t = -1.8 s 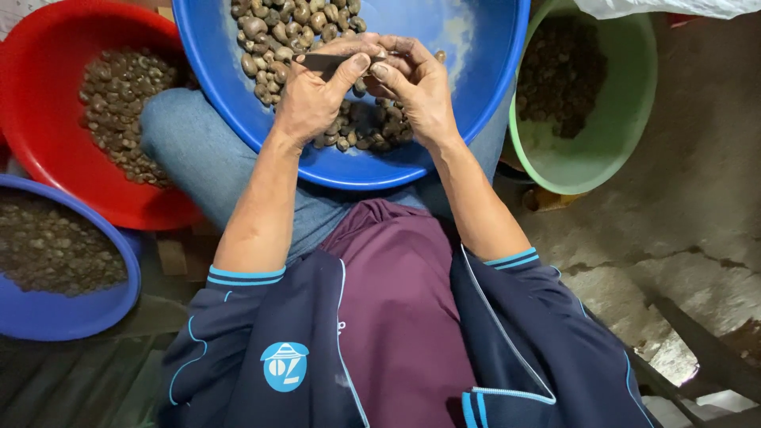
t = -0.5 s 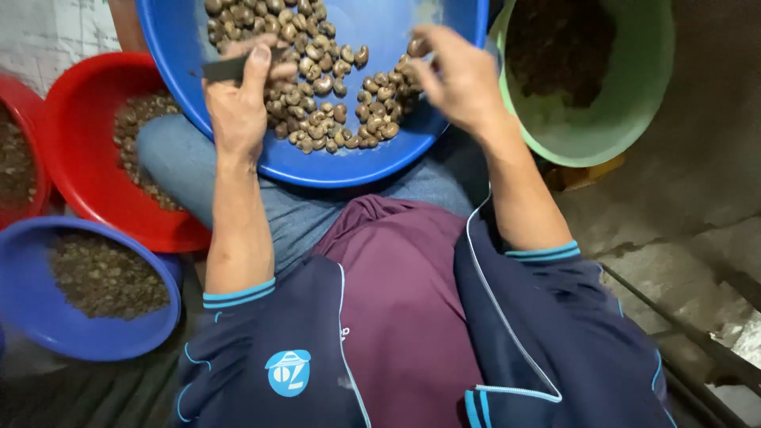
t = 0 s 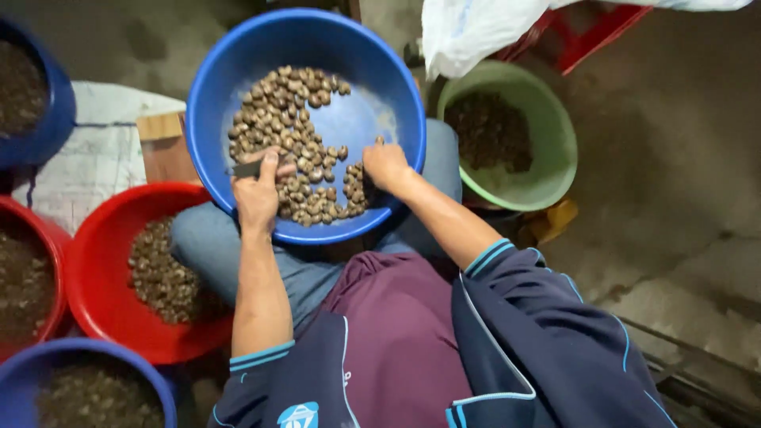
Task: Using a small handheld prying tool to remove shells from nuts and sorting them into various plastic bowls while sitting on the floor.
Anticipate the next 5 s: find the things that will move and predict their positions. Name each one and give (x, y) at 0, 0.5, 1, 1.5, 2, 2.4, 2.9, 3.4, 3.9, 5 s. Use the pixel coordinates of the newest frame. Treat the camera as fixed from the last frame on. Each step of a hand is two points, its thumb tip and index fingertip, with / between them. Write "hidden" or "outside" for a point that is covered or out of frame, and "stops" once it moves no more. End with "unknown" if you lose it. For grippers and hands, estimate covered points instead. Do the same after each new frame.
small flat metal prying knife: (256, 168) (257, 166) (278, 170) (282, 165) (286, 166) (286, 167) (288, 167) (287, 166) (285, 166) (271, 161)
brown cashew nut: hidden (335, 158) (313, 156) (315, 154) (318, 155) (316, 159) (318, 159) (316, 158) (318, 157) hidden
left hand: (272, 156)/(277, 149) (274, 157)/(279, 150) (301, 158)/(304, 152) (306, 151)/(309, 146) (308, 156)/(312, 150) (310, 157)/(313, 153) (315, 158)/(316, 154) (310, 154)/(314, 151) (311, 155)/(314, 149) (291, 149)/(294, 145)
right hand: (377, 163)/(375, 157) (339, 162)/(335, 151) (316, 163)/(315, 145) (313, 161)/(310, 143) (320, 160)/(313, 143) (319, 167)/(317, 147) (320, 166)/(317, 149) (316, 164)/(319, 151) (317, 161)/(314, 150) (455, 95)/(465, 72)

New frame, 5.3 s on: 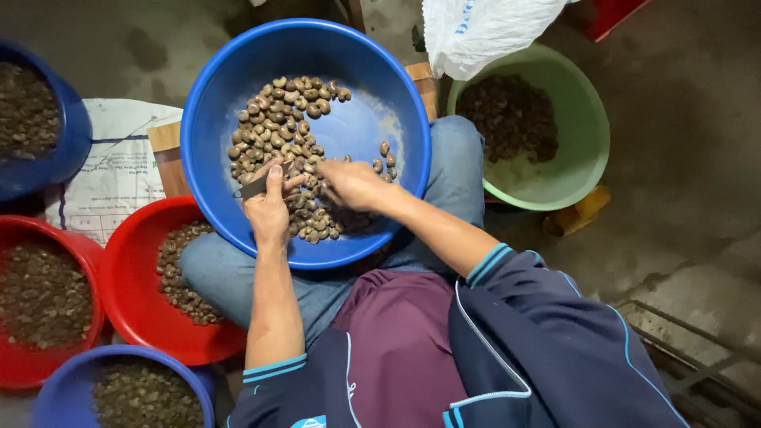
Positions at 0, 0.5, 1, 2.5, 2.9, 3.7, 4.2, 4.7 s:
small flat metal prying knife: (263, 185) (268, 180) (270, 173) (274, 174) (275, 174) (277, 174) (277, 174) (264, 174)
left hand: (275, 168)/(279, 159) (282, 164)/(287, 157) (284, 161)/(287, 151) (293, 162)/(294, 150) (295, 162)/(298, 152) (295, 164)/(298, 154) (295, 163)/(299, 153) (277, 162)/(278, 151)
right hand: (325, 185)/(316, 170) (325, 188)/(315, 182) (326, 189)/(321, 182) (307, 156)/(303, 139) (307, 160)/(304, 142) (309, 162)/(306, 147) (308, 163)/(306, 153) (422, 95)/(423, 79)

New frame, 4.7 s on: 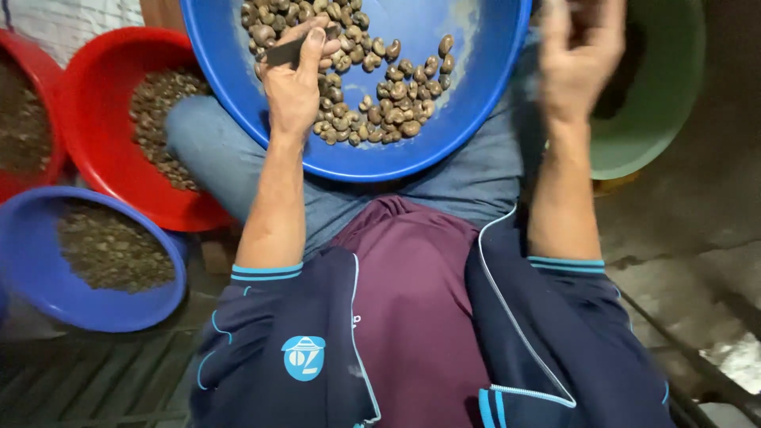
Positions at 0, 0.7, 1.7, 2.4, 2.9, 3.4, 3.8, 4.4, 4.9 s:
small flat metal prying knife: (297, 49) (298, 47) (308, 63) (306, 62) (305, 60) (295, 50) (289, 46) (283, 53) (295, 47)
brown cashew nut: hidden hidden (359, 54) (357, 59) (362, 56) (560, 5) hidden hidden hidden
left hand: (320, 38)/(321, 20) (316, 39)/(318, 25) (340, 58)/(347, 44) (339, 58)/(345, 44) (335, 55)/(345, 42) (319, 42)/(327, 30) (313, 37)/(331, 45) (307, 38)/(324, 43) (317, 42)/(330, 44)
right hand: (554, 2)/outside (399, 108)/(387, 81) (371, 44)/(353, 31) (352, 69)/(352, 31) (352, 71)/(356, 31) (544, 16)/outside (524, 30)/(532, 4) (335, 117)/(321, 103) (341, 83)/(338, 70)

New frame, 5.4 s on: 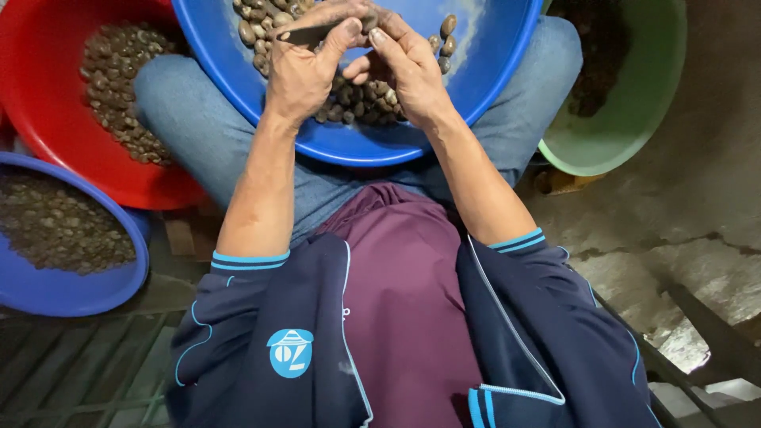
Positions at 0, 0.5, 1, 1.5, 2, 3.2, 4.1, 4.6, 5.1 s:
small flat metal prying knife: (320, 32) (322, 37) (304, 29) (246, 23) (264, 29) (281, 30) (275, 33) stops
brown cashew nut: (371, 24) (370, 25) (450, 7) hidden hidden hidden hidden hidden hidden
left hand: (356, 28)/(362, 13) (359, 31)/(365, 14) (340, 22)/outside (285, 6)/(292, 1) (290, 14)/(289, 3) (317, 19)/outside (306, 20)/(308, 5) (311, 25)/(312, 10) (308, 24)/(307, 5)
right hand: (376, 36)/(357, 12) (378, 36)/(371, 21) (451, 17)/(451, 0) (577, 24)/(589, 3) (330, 66)/(302, 41) (342, 32)/(336, 2) (633, 35)/(665, 12) (399, 31)/(403, 3) (361, 41)/(365, 16)

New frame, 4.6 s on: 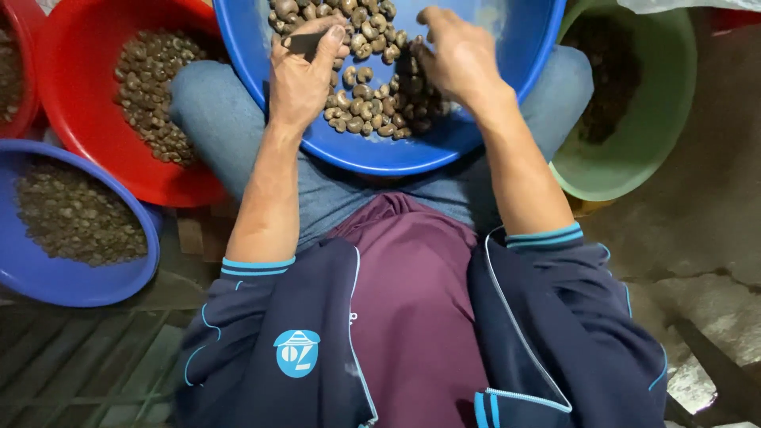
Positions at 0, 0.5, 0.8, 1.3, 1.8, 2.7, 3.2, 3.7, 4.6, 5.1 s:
small flat metal prying knife: (309, 43) (305, 40) (313, 47) (314, 48) (316, 49) (303, 39) (307, 41) (309, 42) (327, 55) (330, 56)
brown cashew nut: hidden (385, 41) (360, 38) (363, 42) (368, 38) hidden hidden hidden hidden hidden
left hand: (340, 34)/(342, 21) (338, 33)/(337, 16) (345, 41)/(353, 26) (350, 42)/(358, 27) (355, 45)/(360, 28) (332, 29)/(336, 15) (335, 34)/(337, 19) (338, 36)/(340, 21) (361, 49)/(367, 38) (363, 51)/(369, 42)
right hand: (420, 45)/(425, 19) (383, 53)/(389, 30) (364, 52)/(363, 20) (370, 53)/(368, 19) (373, 46)/(366, 18) (630, 61)/(651, 47) (436, 63)/(441, 30) (398, 73)/(410, 65) (366, 60)/(372, 27) (365, 62)/(375, 34)

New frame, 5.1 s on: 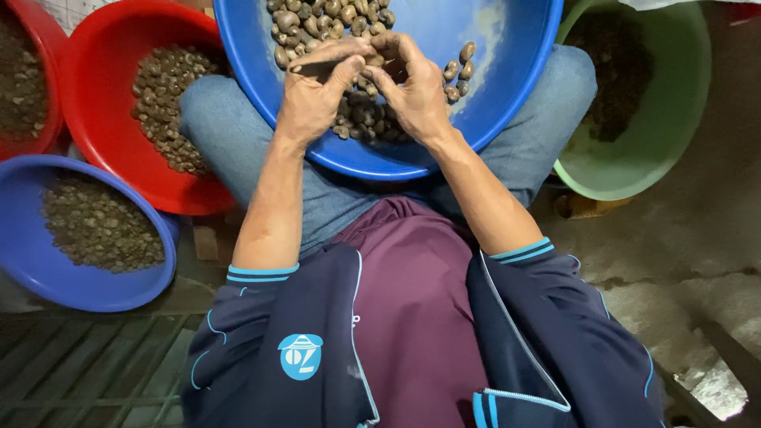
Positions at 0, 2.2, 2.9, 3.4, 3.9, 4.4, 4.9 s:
small flat metal prying knife: (328, 68) (225, 61) (231, 45) (235, 38) (246, 43) (281, 50) (289, 51)
pile of unshelled cashew nuts: (360, 65) hidden (371, 55) (381, 49) (385, 41) (371, 51) (376, 48)
left hand: (361, 62)/(367, 52) (238, 26)/outside (251, 22)/outside (252, 16)/outside (263, 25)/outside (303, 39)/(307, 18) (315, 37)/(321, 19)

